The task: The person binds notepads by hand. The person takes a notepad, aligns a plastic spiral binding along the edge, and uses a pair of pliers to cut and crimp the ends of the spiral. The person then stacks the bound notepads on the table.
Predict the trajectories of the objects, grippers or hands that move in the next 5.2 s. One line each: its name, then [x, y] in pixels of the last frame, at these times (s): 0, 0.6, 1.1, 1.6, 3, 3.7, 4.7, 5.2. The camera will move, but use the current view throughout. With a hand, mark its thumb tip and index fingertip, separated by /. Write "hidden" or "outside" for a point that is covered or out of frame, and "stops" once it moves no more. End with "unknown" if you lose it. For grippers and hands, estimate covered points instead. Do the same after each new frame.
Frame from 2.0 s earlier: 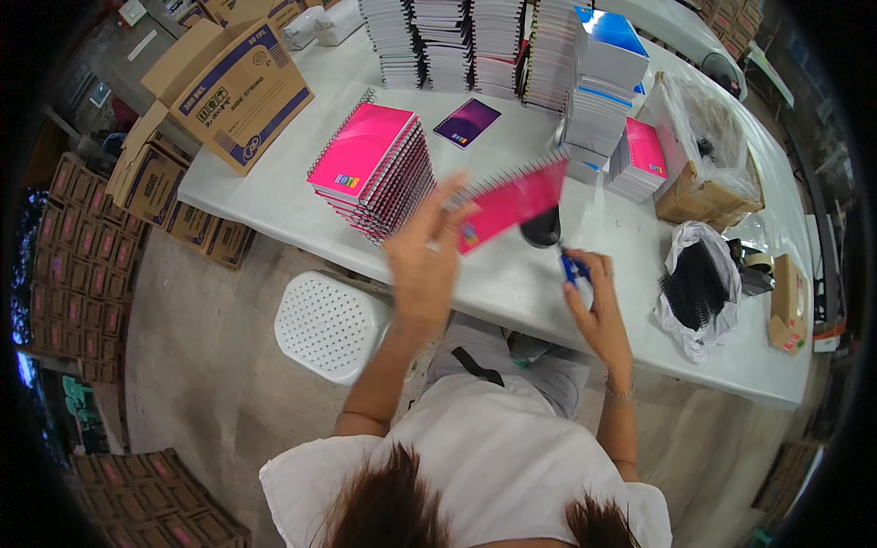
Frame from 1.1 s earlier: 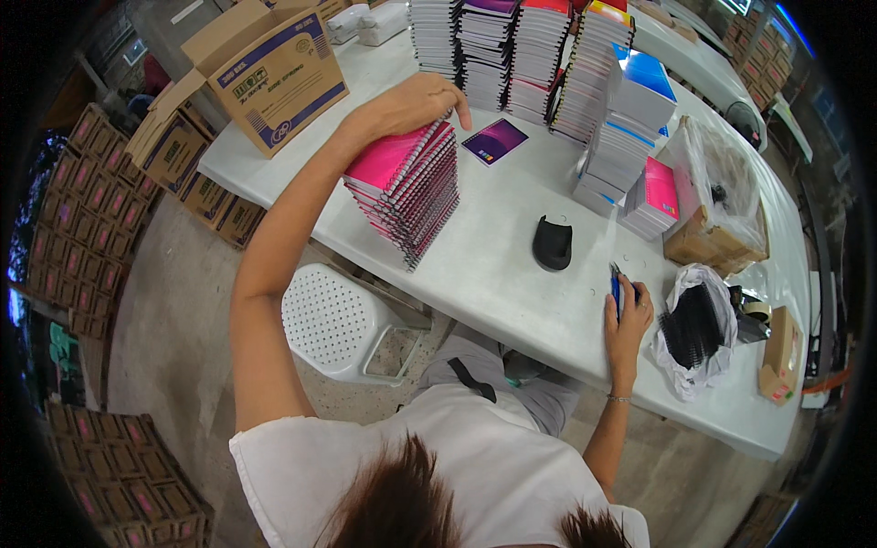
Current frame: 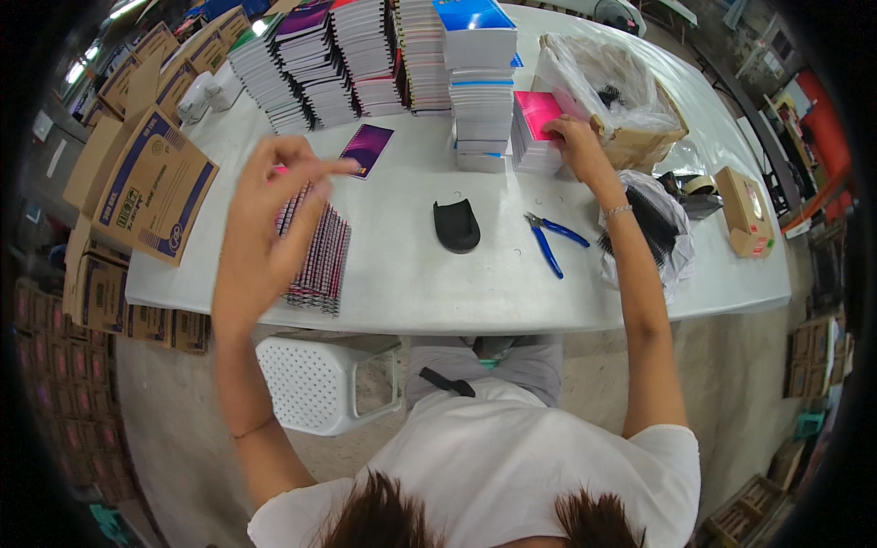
pink spiral notepad: [540, 114] [538, 114] [543, 135] [521, 226] [467, 275] [467, 272] [459, 276] [459, 277]
loose pink cover sheet: hidden hidden [536, 152] [513, 180] stops
left hand: [326, 192]/[337, 170] [446, 288]/[465, 276] [491, 227]/[506, 217] [488, 230]/[496, 205] [504, 283]/[481, 268] [503, 281]/[481, 263] [493, 274]/[481, 263] [495, 277]/[480, 263]
right hand: [554, 142]/[545, 129] [553, 136]/[543, 128] [574, 176]/[565, 148] [626, 238]/[628, 215] [529, 273]/[533, 261] [520, 278]/[517, 267] stops

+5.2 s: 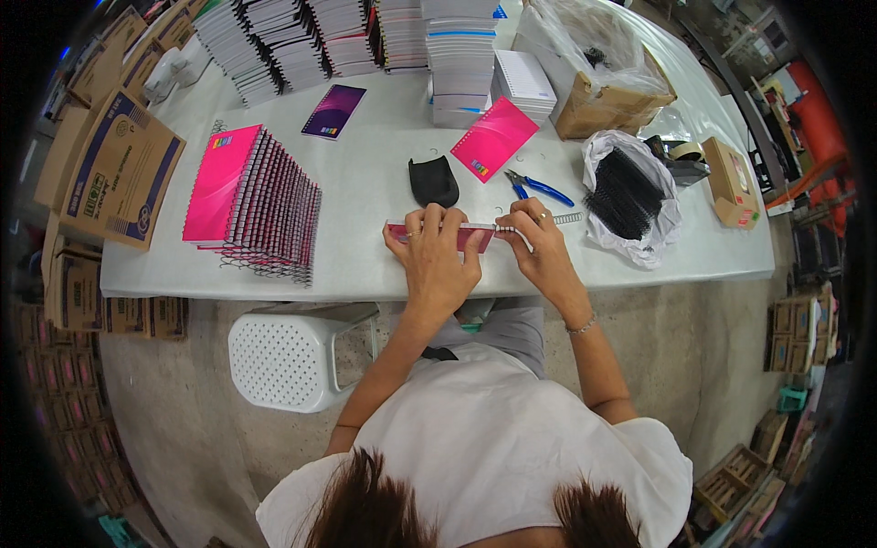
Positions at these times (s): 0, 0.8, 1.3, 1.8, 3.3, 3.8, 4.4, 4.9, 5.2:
pink spiral notepad: [440, 236] [440, 234] [441, 233] [441, 233] [401, 252] [408, 249] [409, 250] [410, 250] [417, 248]
black spiral coil: [537, 222] [539, 223] [530, 226] [524, 230] [486, 283] [488, 277] [478, 279] [463, 278] [463, 270]
black curved rubber pad: [433, 182] [433, 182] [433, 182] [433, 182] [439, 196] [461, 213] [461, 238] [456, 261] [457, 239]
left hand: [477, 237]/[461, 222] [477, 234]/[463, 222] [470, 234]/[456, 208] [457, 233]/[426, 212] [431, 269]/[359, 200] [435, 264]/[364, 198] [438, 270]/[367, 195] [439, 268]/[374, 195] [441, 266]/[379, 192]
right hand: [506, 236]/[502, 223] [493, 230]/[493, 219] [486, 228]/[490, 216] [483, 232]/[486, 218] [438, 232]/[458, 211] [464, 246]/[478, 233] [480, 260]/[465, 240] [482, 264]/[456, 245] [463, 257]/[452, 235]

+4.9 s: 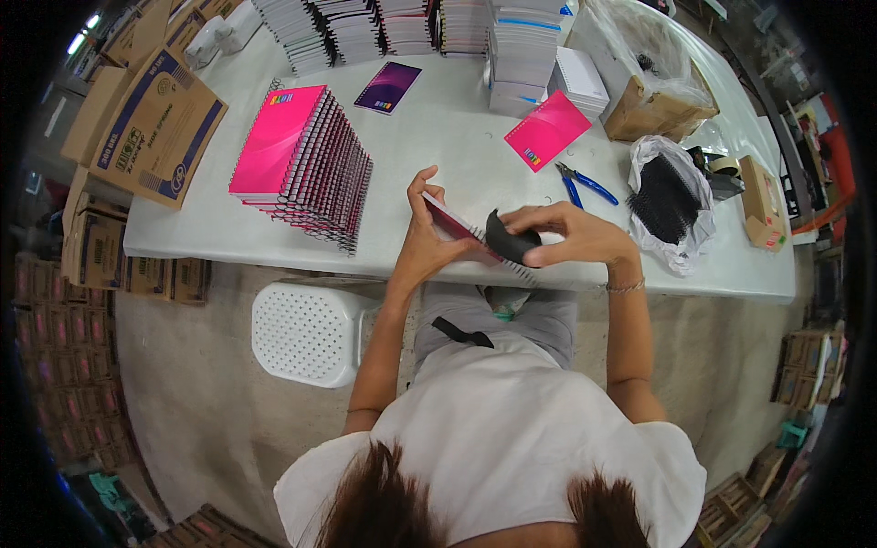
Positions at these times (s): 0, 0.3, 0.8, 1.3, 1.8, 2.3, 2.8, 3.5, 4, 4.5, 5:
blue-handled pliers: [578, 182] [578, 182] [578, 182] [578, 182] [578, 182] [578, 182] [574, 177] [491, 240] [486, 243] [499, 261] [578, 194]
pink spiral notepad: [460, 227] [468, 226] [472, 225] [470, 227] [476, 229] [480, 229] [496, 208] [503, 206] [503, 206] [510, 202] [263, 115]
black spiral coil: [510, 260] [510, 252] [519, 251] [499, 245] [497, 240] [493, 233] [505, 196] [509, 192] [509, 194] [514, 186] [223, 100]
black curved rubber pad: [511, 240] [512, 220] [505, 207] [487, 208] [487, 201] [479, 200] [485, 155] stops
left hand: [487, 249]/[429, 169] [489, 246]/[435, 167] [491, 247]/[443, 166] [485, 242]/[448, 166] [490, 246]/[455, 168] [490, 244]/[456, 170] [476, 206]/[458, 183] [470, 211]/[473, 197] [466, 214]/[476, 196] [468, 212]/[475, 185] [216, 133]/[206, 138]
right hand: [536, 245]/[508, 226] [516, 238]/[503, 217] [507, 224]/[494, 208] [493, 230]/[482, 211] [485, 209]/[485, 196] [482, 212]/[476, 198] [552, 185]/[568, 154] [492, 273]/[506, 223] [483, 275]/[497, 226] [519, 256]/[494, 257] [576, 210]/[586, 180]

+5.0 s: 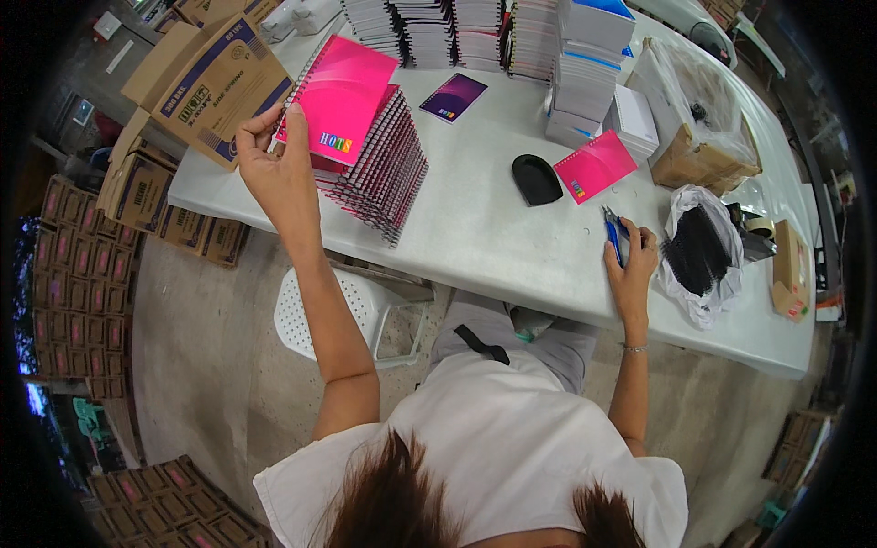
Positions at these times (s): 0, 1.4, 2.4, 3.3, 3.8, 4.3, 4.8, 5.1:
pink spiral notepad: [338, 100] [345, 120] stops
loose pink cover sheet: [595, 167] [651, 123] [632, 113] [633, 111] [634, 110] [633, 103] [584, 179] hidden
black curved rubber pad: [536, 179] [536, 179] [537, 181] [568, 177] stops
pink spiral notepad: [634, 115] [634, 115] [634, 115] [636, 112] [637, 111] [638, 105] [609, 177] [573, 222]
left hand: [293, 106]/[282, 108] [243, 157]/[237, 155] [536, 209]/[533, 170] [550, 190]/[555, 178] [553, 193]/[559, 185] [552, 181]/[556, 174] [567, 189]/[566, 169] [525, 219]/[549, 207]
right hand: [610, 248]/[625, 221] [678, 121]/[685, 100] [638, 148]/[633, 117] [642, 140]/[639, 122] [640, 141]/[637, 120] [652, 138]/[643, 104] [586, 246]/[590, 208] [712, 263]/[723, 248]

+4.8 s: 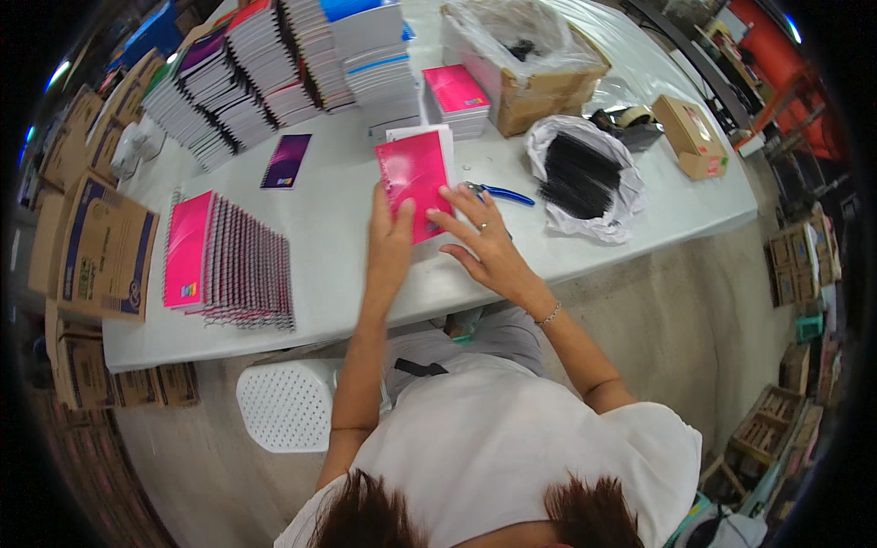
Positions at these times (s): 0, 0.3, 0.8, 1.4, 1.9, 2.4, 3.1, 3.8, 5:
pink spiral notepad: [418, 181] [414, 238] [406, 240] [404, 243] [402, 244] [399, 248] [398, 243] [393, 245] [387, 248]
black spiral coil: hidden hidden hidden hidden hidden [544, 181] [479, 222] [489, 231] [480, 236]
left hand: [413, 197]/[407, 177] [390, 245]/[407, 221] [460, 247]/[429, 233] [456, 244]/[429, 235] [452, 245]/[432, 236] [449, 245]/[431, 239] [451, 248]/[430, 231] [438, 242]/[428, 227] [413, 248]/[390, 233]
right hand: [462, 237]/[444, 202] [606, 178]/[610, 159] [604, 177]/[607, 161] [606, 169]/[609, 160] [613, 166]/[617, 158] [567, 168]/[578, 138] [467, 230]/[467, 221] [460, 239]/[457, 225] [442, 209]/[432, 186]

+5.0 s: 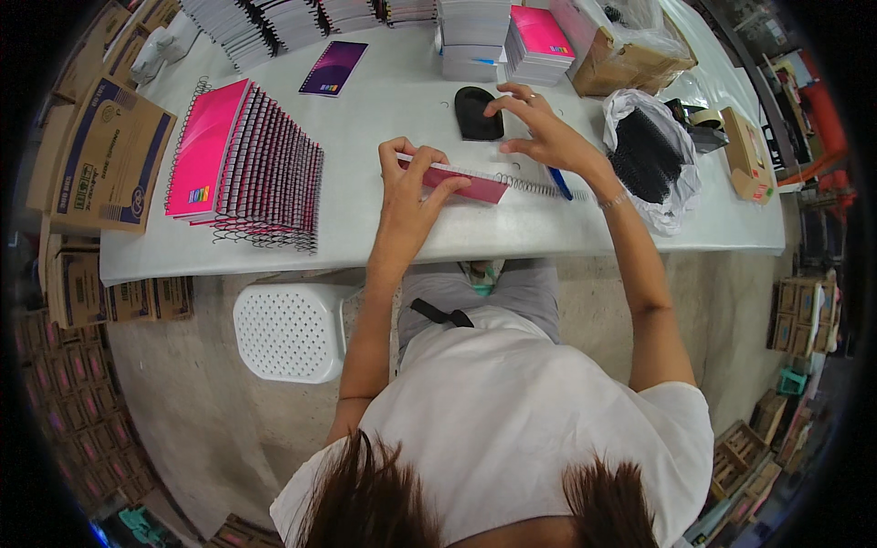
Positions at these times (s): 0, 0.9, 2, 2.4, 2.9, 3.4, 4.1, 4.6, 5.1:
blue-handled pliers: [559, 181] [559, 181] [559, 181] [559, 181] [559, 181] [559, 181] [551, 155] [469, 194] [444, 212]
black curved rubber pad: [478, 114] [507, 189] [486, 177] [468, 166] [468, 165] [463, 161] [445, 131] stops
black spiral coil: [539, 188] [526, 232] [498, 217] [493, 208] [487, 203] [473, 191] [465, 143] [470, 149] [462, 149]
left hand: [463, 185]/[439, 164] [472, 211]/[426, 150] [472, 209]/[393, 115] [473, 214]/[403, 118] [473, 212]/[408, 119] [473, 212]/[410, 119] [418, 160]/[413, 150] [422, 163]/[417, 160] [420, 180]/[421, 164]
right hand: [498, 150]/[491, 123] [542, 214]/[484, 183] [499, 203]/[461, 167] [473, 188]/[450, 156] [467, 168]/[449, 151] [453, 175]/[439, 150] [545, 169]/[562, 137] [462, 218]/[476, 169] [443, 236]/[449, 186]

